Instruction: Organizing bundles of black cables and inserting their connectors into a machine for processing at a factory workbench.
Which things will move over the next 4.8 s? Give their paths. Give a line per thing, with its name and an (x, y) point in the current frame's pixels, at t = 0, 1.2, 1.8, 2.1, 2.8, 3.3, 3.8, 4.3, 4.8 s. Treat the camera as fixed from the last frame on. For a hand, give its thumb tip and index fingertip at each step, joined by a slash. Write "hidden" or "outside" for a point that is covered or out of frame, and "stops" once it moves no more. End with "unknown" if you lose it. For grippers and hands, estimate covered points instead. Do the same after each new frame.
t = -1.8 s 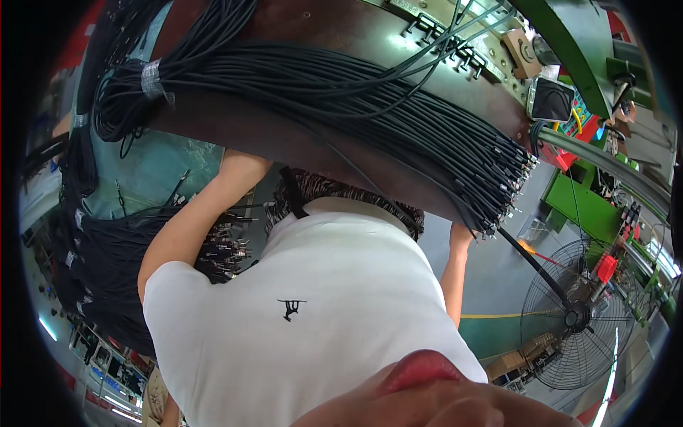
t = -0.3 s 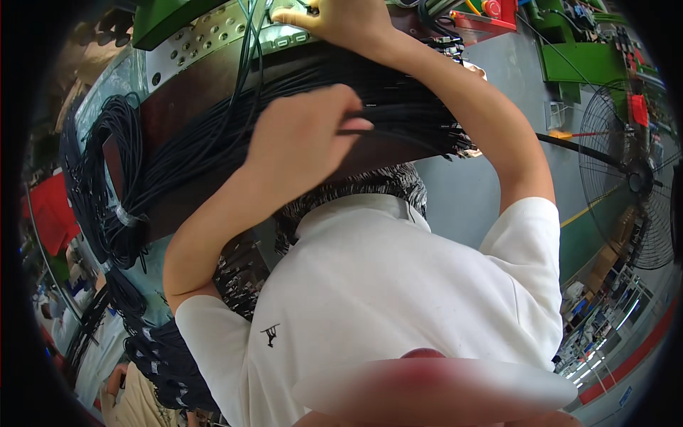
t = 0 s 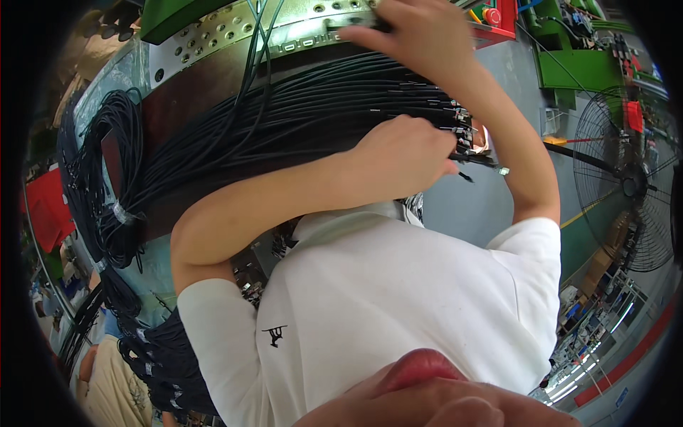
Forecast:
small bunch of black cables: (427, 160) (292, 122) (274, 118) (281, 118) (268, 120) (284, 110) (303, 105) (329, 99) (332, 91)
left hand: (452, 173)/(449, 143) (305, 103)/(333, 107) (257, 95)/(300, 101) (270, 96)/(303, 108) (266, 82)/(304, 77) (282, 75)/(308, 85) (321, 89)/(315, 104) (330, 82)/(360, 121) (333, 72)/(363, 110)
right hand: (366, 33)/(397, 20) (339, 50)/(319, 32) (310, 60)/(309, 56) (310, 63)/(309, 54) (337, 37)/(328, 29) (330, 47)/(323, 40) (360, 40)/(348, 28) (361, 46)/(361, 42) (358, 45)/(358, 36)

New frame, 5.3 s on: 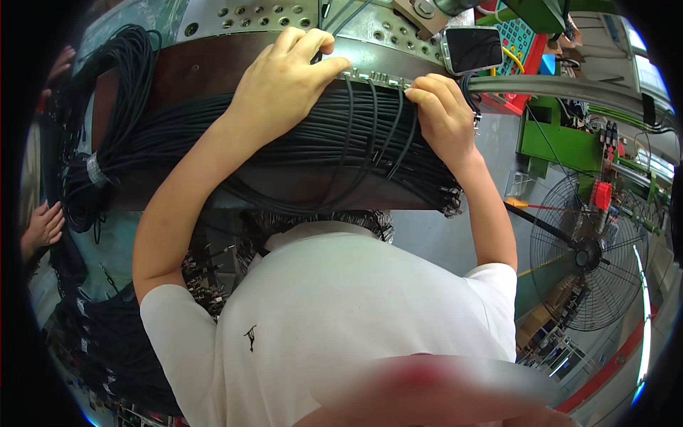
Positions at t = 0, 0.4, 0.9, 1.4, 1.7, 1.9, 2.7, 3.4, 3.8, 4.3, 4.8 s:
small bunch of black cables: (374, 144) (375, 141) (375, 141) (375, 141) (375, 141) (375, 141) (375, 141) (357, 101) (323, 28) (332, 47) (326, 55)
small bunch of black cables: (331, 27) (331, 27) (331, 27) (352, 26) (349, 33) (354, 27) (75, 126) (55, 127) stops
slotted metal fixture bar: (379, 79) (379, 78) (377, 78) (383, 77) (383, 77) (383, 77) (383, 77) outside outside hidden hidden
slotted metal fixture bar: hidden hidden hidden hidden hidden hidden (326, 6) (323, 28) stops
black plastic molding runner: hidden hidden hidden hidden hidden hidden (324, 15) (327, 32) stops
left hand: (324, 76)/(344, 61) (323, 76)/(343, 61) (324, 77)/(341, 62) outside outside/(388, 14) outside/(408, 2) (55, 109)/(62, 108) (373, 67)/(391, 93) outside (272, 20)/(299, 7) outside
right hand: (417, 98)/(413, 92) (422, 98)/(418, 90) (421, 93)/(412, 83) (432, 24)/(426, 13) outside outside (372, 14)/(388, 16) (364, 4)/outside outside outside outside

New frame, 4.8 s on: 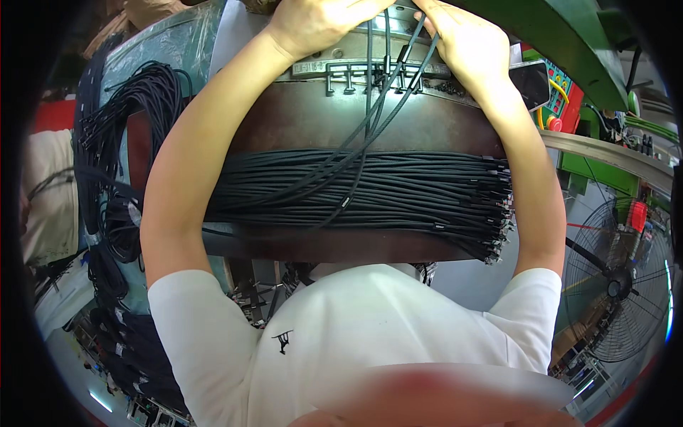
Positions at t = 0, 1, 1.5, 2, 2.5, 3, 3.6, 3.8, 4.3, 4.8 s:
left hand: (376, 9)/outside (363, 1)/outside (367, 6)/outside (348, 3)/outside (349, 4)/outside (342, 7)/outside (347, 12)/outside (351, 13)/outside (279, 271)/(290, 246) (277, 219)/(276, 208)
right hand: (428, 14)/(443, 5) (413, 21)/(428, 9) (426, 16)/(442, 11) (432, 17)/(445, 17) (423, 24)/(429, 19) (424, 25)/(439, 13) (416, 26)/(445, 15) (415, 24)/(437, 8) (551, 207)/(557, 194) (432, 162)/(434, 148)

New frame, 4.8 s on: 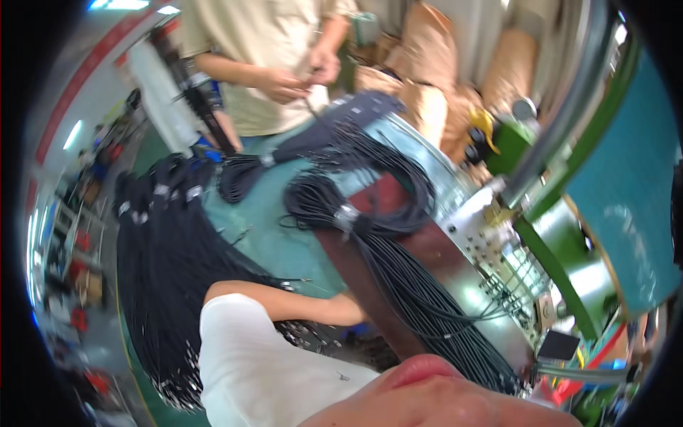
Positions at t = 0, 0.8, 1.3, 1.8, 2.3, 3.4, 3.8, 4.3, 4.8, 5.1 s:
slotted metal fixture bar: (502, 297) (502, 297) (502, 297) (502, 297) (502, 297) (502, 297) (502, 297) (491, 289) (493, 293) (479, 298)
black plastic molding runner: (497, 299) (497, 299) (497, 299) (497, 299) (497, 299) (497, 299) (497, 299) (496, 290) (501, 293) (529, 324)
left hand: (374, 315)/(376, 310) (387, 318)/(390, 308) (269, 304)/(272, 283) (194, 308)/(180, 288) (197, 308)/(182, 288) (238, 315)/(239, 293) (475, 383)/(493, 374) (463, 281)/(483, 256) (475, 276)/(481, 268) (477, 249)/(477, 254)
right hand: (472, 369)/(480, 363) (545, 394)/(549, 388) (411, 347)/(405, 342) (355, 329)/(355, 324) (353, 333)/(350, 327) (375, 343)/(374, 336) (518, 341)/(527, 327) (496, 311)/(505, 310) (515, 307)/(519, 309) (531, 337)/(536, 335)

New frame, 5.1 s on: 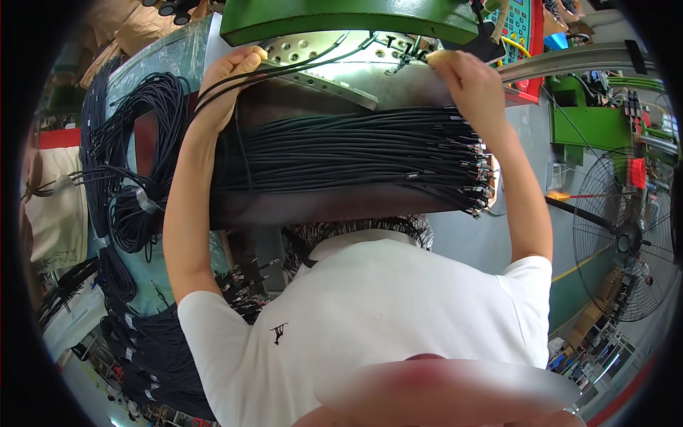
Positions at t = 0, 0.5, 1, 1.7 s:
slotted metal fixture bar: (320, 83) (330, 76) (335, 83) (328, 90)
black plastic molding runner: (403, 53) (369, 54) (431, 66) hidden
left hand: (257, 55)/(268, 56) (266, 58)/(274, 55) (281, 67)/(282, 58) (276, 180)/(248, 106)
right hand: (424, 62)/(430, 56) (401, 61)/(397, 49) (462, 89)/(463, 73) (428, 201)/(439, 139)

